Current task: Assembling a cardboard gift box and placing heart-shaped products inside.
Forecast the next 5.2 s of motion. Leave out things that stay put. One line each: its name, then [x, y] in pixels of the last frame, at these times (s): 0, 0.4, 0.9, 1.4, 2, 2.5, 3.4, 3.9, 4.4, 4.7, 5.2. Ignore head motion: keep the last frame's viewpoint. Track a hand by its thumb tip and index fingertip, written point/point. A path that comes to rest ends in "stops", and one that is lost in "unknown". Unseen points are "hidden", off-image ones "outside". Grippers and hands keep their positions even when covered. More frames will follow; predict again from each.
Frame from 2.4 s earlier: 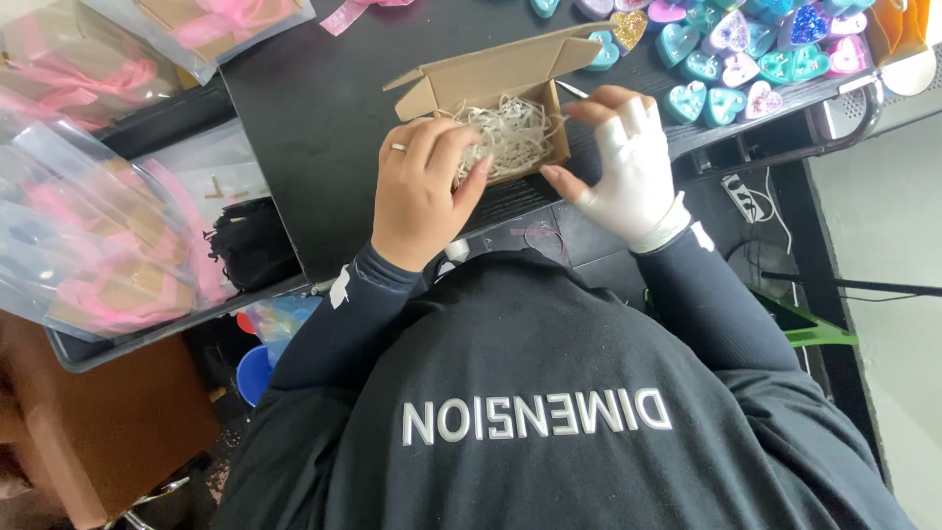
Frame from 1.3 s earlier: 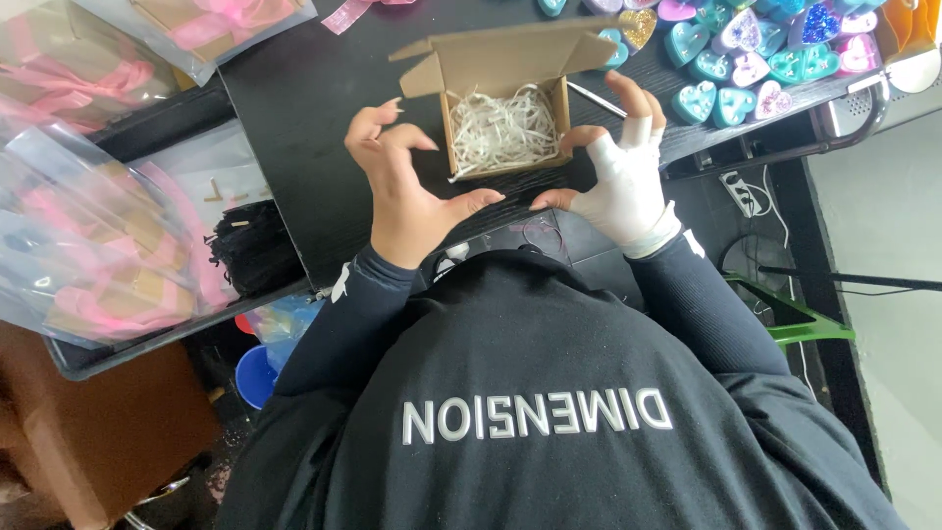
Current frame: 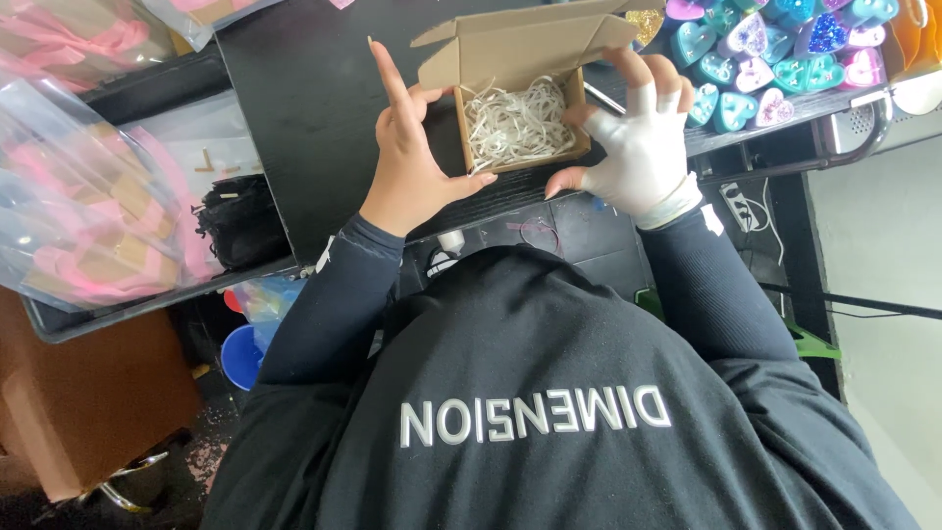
brown cardboard gift box: [521, 109] [517, 104] [519, 107] [519, 108] [521, 109] [526, 112] [514, 102] [454, 85] [446, 71] stops
white shredded paper filler: [518, 124] [518, 124] [511, 110] [505, 115] [499, 111] [504, 116] [448, 86] stops
left hand: [496, 169]/[370, 50] [492, 172]/[373, 54] [494, 174]/[379, 56] [496, 180]/[379, 57] [497, 178]/[384, 55] [499, 187]/[395, 55] [492, 174]/[376, 59] [444, 161]/[306, 66] [262, 227]/[238, 217] [274, 233]/[249, 222] [258, 233]/[226, 219]
right hand: [548, 196]/[576, 122] [539, 202]/[585, 118] [474, 238]/[492, 163] [482, 223]/[498, 155] [474, 160]/[474, 141] [509, 158]/[503, 161] [555, 100]/[545, 98] [556, 133]/[564, 109] [558, 120]/[560, 108] [561, 124]/[559, 112] [572, 122]/[576, 101]

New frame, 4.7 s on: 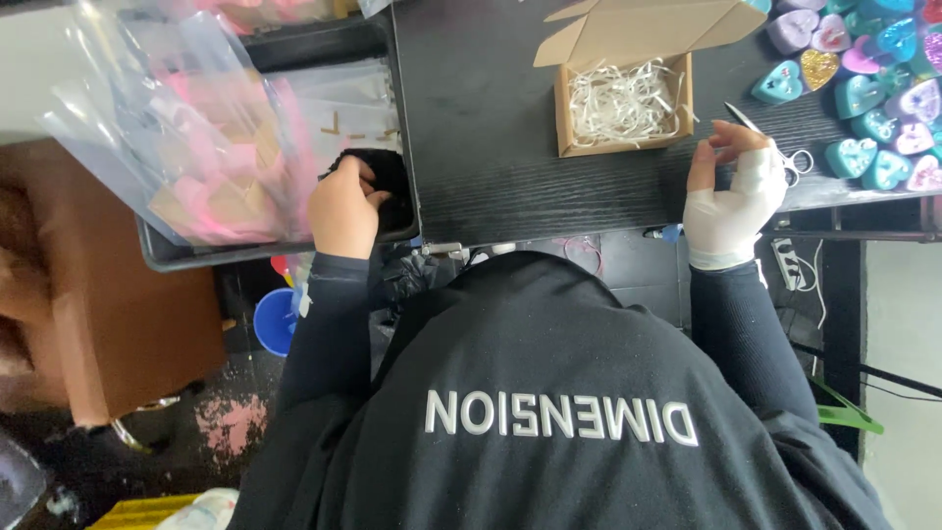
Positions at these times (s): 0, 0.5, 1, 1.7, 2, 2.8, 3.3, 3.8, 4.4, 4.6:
black organza drawstring pouch: [374, 174] [370, 179] [353, 157] [723, 179] [723, 179] [723, 173] [725, 162] [730, 189] [732, 198] [709, 198]
black organza drawstring pouch: hidden hidden hidden hidden hidden [421, 144] [381, 125] [388, 123] [399, 120] [399, 120]
left hand: [386, 196]/[367, 181] [380, 193]/[357, 172] [352, 164]/[341, 168] [709, 191]/[733, 146] [702, 191]/[734, 137] [378, 109]/[371, 89] [399, 124]/[387, 113] [721, 204]/[735, 176] [733, 196]/[726, 180] [739, 185]/[729, 167]
right hand: [707, 149]/[714, 136] [717, 149]/[732, 129] [705, 145]/[712, 128] [710, 204]/[716, 157] [756, 168]/[747, 162] [756, 160]/[754, 153] [739, 156]/[753, 154] [701, 192]/[711, 175] [732, 214]/[766, 176] [712, 206]/[748, 162]

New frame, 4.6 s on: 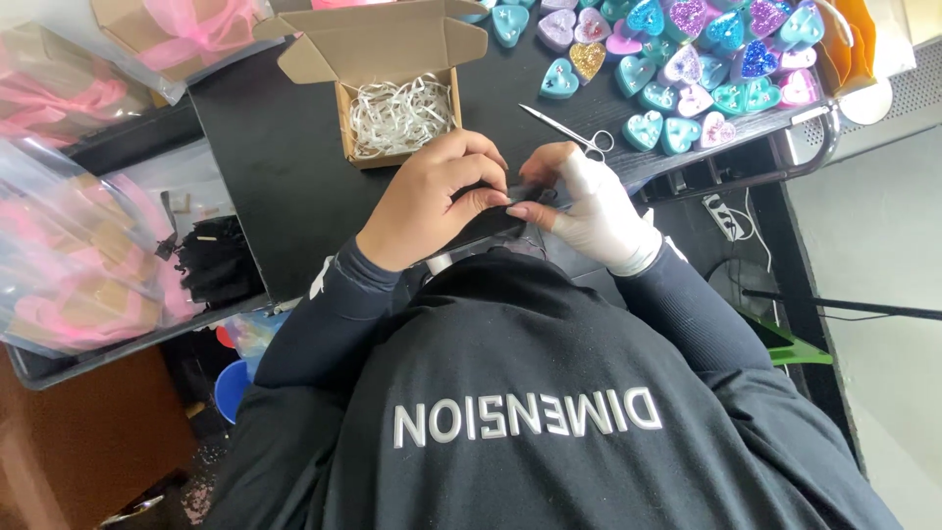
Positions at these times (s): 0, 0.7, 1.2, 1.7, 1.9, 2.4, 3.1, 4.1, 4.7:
black organza drawstring pouch: [500, 215] [497, 219] [510, 210] [529, 174] [510, 178] [515, 189] [499, 169] [503, 172] [503, 177]
blue glitter heart: [724, 32] [724, 32] [724, 32] [724, 32] [724, 32] [724, 32] hidden [650, 52] [533, 181]
left hand: [509, 201]/[497, 187] [520, 183]/[517, 180] [522, 175]/[520, 171] [530, 205]/[507, 102] [535, 218]/[515, 112] [523, 214]/[520, 164] [523, 180]/[509, 143] [512, 190]/[513, 147] [517, 197]/[512, 151]
right hand: [515, 218]/[532, 169] [527, 224]/[537, 211] [525, 205]/[528, 196] [548, 158]/[560, 157] [515, 190]/[531, 184] [517, 237]/[545, 193] [639, 87]/[681, 46] [621, 80]/[668, 37] [533, 214]/[534, 158]

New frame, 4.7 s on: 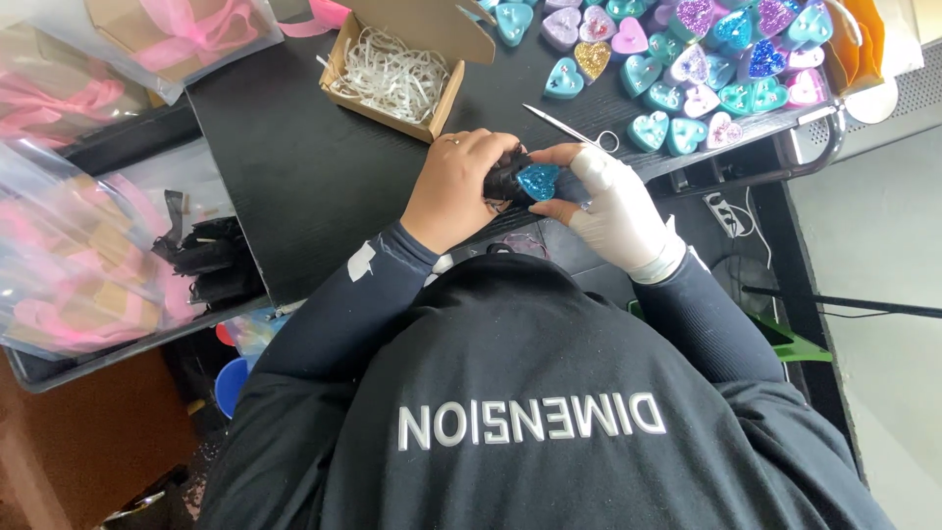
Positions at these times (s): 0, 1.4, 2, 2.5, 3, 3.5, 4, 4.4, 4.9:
brown cardboard gift box: [396, 68] [396, 68] [396, 68] [396, 68] [396, 68] [387, 96] [432, 132] stops
black organza drawstring pouch: [506, 177] [497, 182] [511, 180] [511, 187] [503, 188] [509, 185] [469, 179] [402, 146] [404, 155]
blue glitter heart: [537, 181] [497, 180] [512, 188] [510, 192] [505, 194] [508, 190] [471, 192] [404, 152] [406, 161]
left hand: [521, 197]/[517, 151] [522, 201]/[495, 113] [488, 156]/[492, 144] [456, 161]/[455, 142] [390, 152]/[386, 128] [392, 146]/[378, 140] [424, 193]/[411, 184] [417, 191]/[415, 181] [422, 190]/[422, 178]
right hand: [536, 214]/[538, 158] [525, 192]/[511, 163] [533, 156]/[526, 127] [579, 155]/[571, 147] [535, 144]/[542, 118] [508, 153]/[520, 147] [472, 134]/[483, 136] [394, 109]/[400, 98] [390, 132]/[390, 114]

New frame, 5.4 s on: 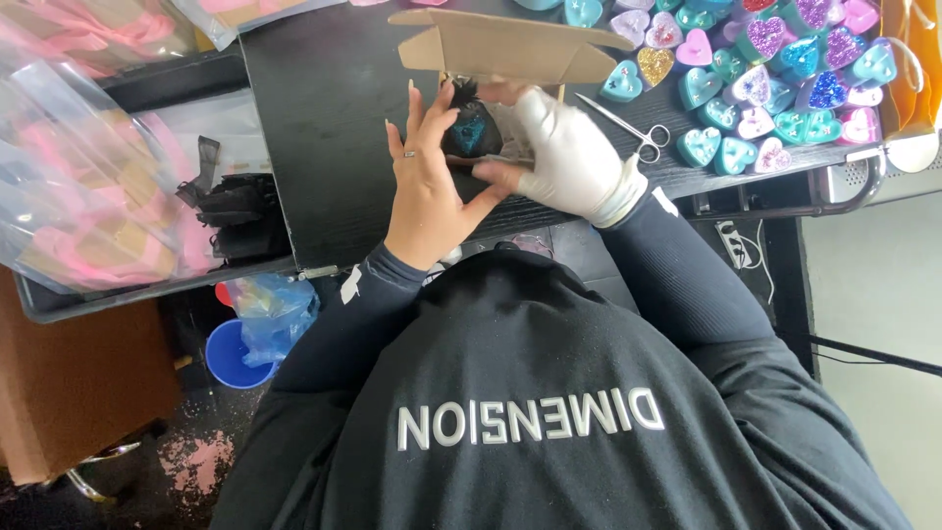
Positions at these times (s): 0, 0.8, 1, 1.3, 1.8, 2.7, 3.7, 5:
black organza drawstring pouch: [205, 168] [205, 168] [205, 168] [220, 176] [222, 180] [577, 215] [593, 200] [582, 185]
left hand: [505, 183]/[454, 115] [384, 187]/[371, 181] [245, 187]/[233, 181] [249, 190]/[211, 174] [224, 192]/[218, 185] [530, 176]/[558, 200] [582, 215]/[618, 132] [575, 208]/[582, 152]
right hand: [483, 168]/[490, 90] [531, 142]/[543, 124] [557, 150]/[569, 140] [554, 147]/[568, 139] [553, 145]/[566, 137] [594, 186]/[589, 188] [593, 197]/[629, 185] [572, 231]/[591, 188]

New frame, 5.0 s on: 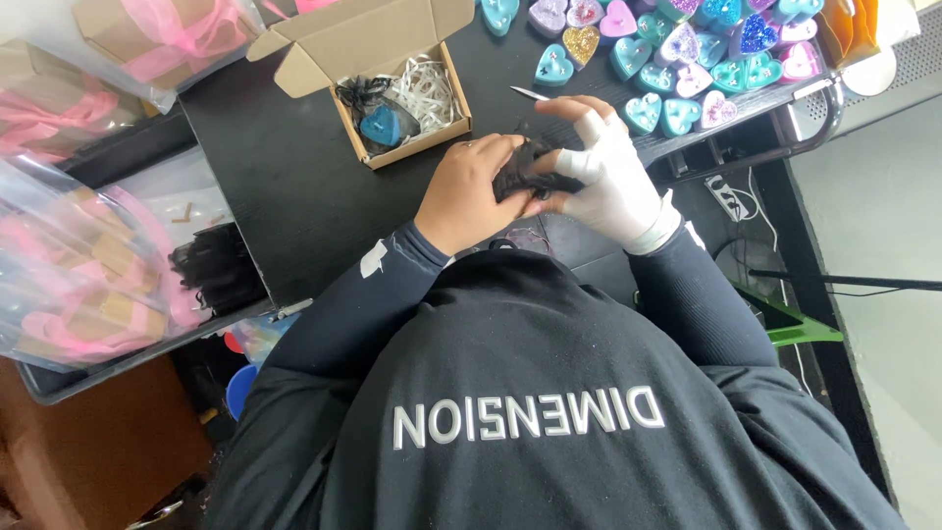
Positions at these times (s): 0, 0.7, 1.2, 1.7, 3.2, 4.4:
black organza drawstring pouch: [527, 171] [519, 167] [521, 175] [519, 168] [505, 163] [507, 165]
purple glitter heart: hidden hidden hidden hidden [569, 157] [504, 168]
left hand: [530, 194]/[523, 139] [529, 185]/[523, 143] [536, 183]/[530, 147] [532, 178]/[526, 143] [502, 186]/[512, 129] [516, 178]/[501, 98]
right hand: [529, 218]/[537, 172] [619, 114]/[645, 106] [663, 25]/outside [667, 21]/outside [559, 191]/[583, 139] [505, 204]/[524, 181]

